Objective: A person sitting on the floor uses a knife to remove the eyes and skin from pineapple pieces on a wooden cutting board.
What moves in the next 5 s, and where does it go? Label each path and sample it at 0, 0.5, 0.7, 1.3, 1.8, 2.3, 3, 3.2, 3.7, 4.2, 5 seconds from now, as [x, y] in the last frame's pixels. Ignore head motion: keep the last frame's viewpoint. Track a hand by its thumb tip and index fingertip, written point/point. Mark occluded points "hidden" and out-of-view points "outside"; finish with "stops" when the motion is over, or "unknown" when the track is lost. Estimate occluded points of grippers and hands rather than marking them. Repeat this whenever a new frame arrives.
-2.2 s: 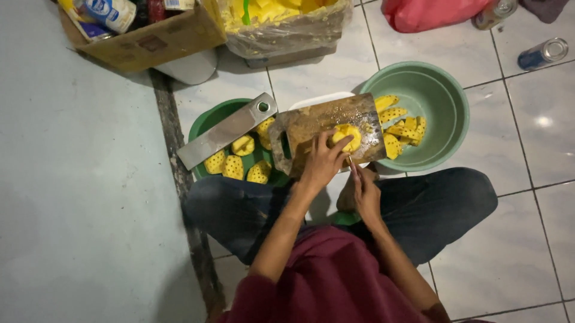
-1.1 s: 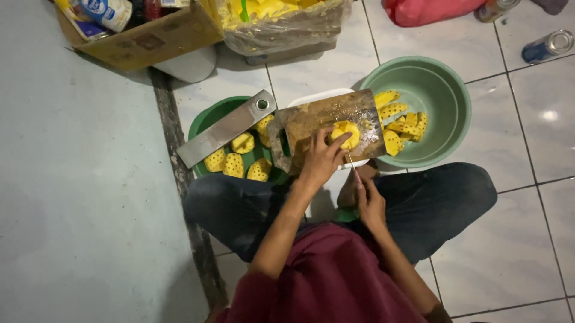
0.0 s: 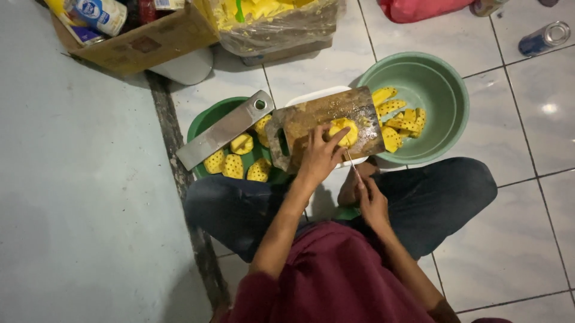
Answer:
kitchen knife: [355, 170] [351, 160] [355, 170] [356, 173] [353, 167] [349, 157] [354, 167] [357, 170] [357, 172] [353, 169] [356, 174]
right hand: [360, 183]/[359, 177] [355, 168]/[353, 161] [360, 184]/[358, 175] [362, 189]/[359, 178] [357, 181]/[356, 173] [356, 170]/[353, 159] [358, 181]/[357, 173] [361, 183]/[360, 175] stops

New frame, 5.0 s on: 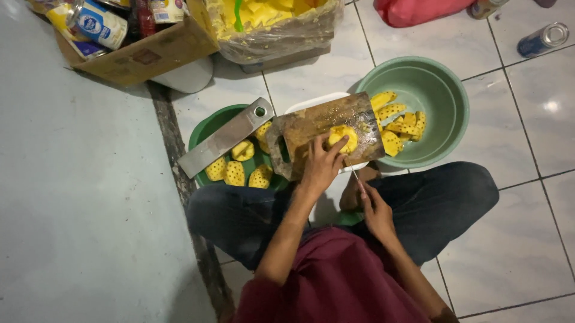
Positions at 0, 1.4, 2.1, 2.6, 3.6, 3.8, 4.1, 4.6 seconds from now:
kitchen knife: [358, 179] [352, 169] [350, 164] [355, 180] [357, 180] [353, 169] [350, 167] [349, 161]
right hand: [362, 192]/[360, 184] [356, 179]/[354, 169] [355, 174]/[353, 167] [361, 195]/[359, 186] [360, 195]/[359, 186] [357, 183]/[356, 175] [355, 180]/[354, 172] [353, 170]/[351, 161]

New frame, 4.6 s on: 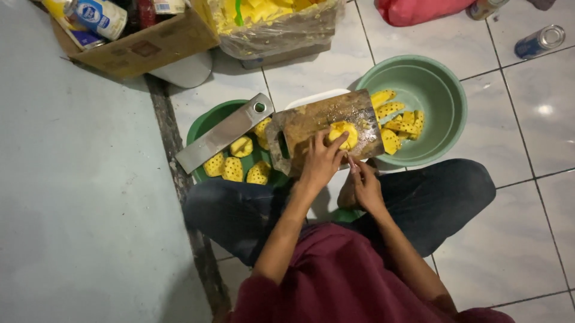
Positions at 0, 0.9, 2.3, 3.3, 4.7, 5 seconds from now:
kitchen knife: [349, 158] [355, 174] [356, 175] [350, 159] [358, 176] [351, 156]
right hand: [353, 167]/[351, 158] [359, 187]/[359, 179] [359, 186]/[358, 177] [352, 168]/[352, 161] [360, 186]/[357, 175] [350, 165]/[349, 153]

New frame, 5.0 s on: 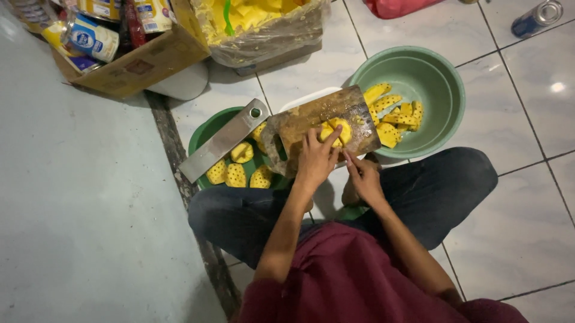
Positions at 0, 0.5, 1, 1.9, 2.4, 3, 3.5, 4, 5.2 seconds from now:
kitchen knife: [346, 153] [350, 162] [352, 165] [346, 155] [346, 154] [348, 155] [345, 155] [349, 158] [348, 160]
right hand: [346, 163]/[345, 151] [354, 172]/[350, 164] [356, 180]/[353, 168] [350, 168]/[348, 160] [349, 165]/[347, 154] [351, 167]/[348, 155] [348, 165]/[347, 154] [351, 166]/[348, 158] [350, 171]/[348, 161]

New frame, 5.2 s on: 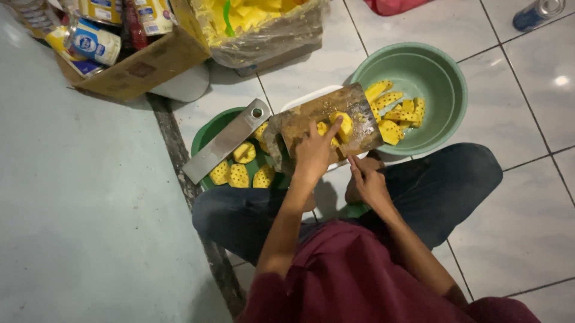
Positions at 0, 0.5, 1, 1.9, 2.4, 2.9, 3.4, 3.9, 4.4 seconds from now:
kitchen knife: [349, 157] [361, 177] [352, 160] [351, 157] [355, 164] [356, 167] [359, 165] [355, 164] [350, 156]
right hand: [351, 168]/[349, 158] [371, 198]/[367, 185] [356, 173]/[352, 160] [355, 167]/[351, 157] [362, 181]/[356, 170] [362, 183]/[358, 171] [366, 181]/[362, 171] [362, 182]/[357, 169] [352, 165]/[351, 156]

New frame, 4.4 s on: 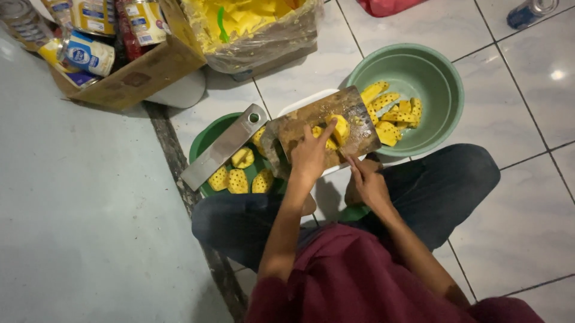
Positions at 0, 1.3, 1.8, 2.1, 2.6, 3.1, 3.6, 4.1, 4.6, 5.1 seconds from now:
kitchen knife: [347, 157] [354, 168] [357, 169] [364, 180] [345, 160] [350, 162] [357, 165] [358, 165] [355, 165] [351, 159]
right hand: [349, 167]/[348, 157] [362, 185]/[358, 171] [364, 185]/[359, 172] [375, 200]/[369, 186] [351, 173]/[348, 159] [357, 176]/[354, 165] [364, 181]/[360, 169] [364, 181]/[358, 169] [361, 179]/[358, 169] [358, 174]/[355, 164]

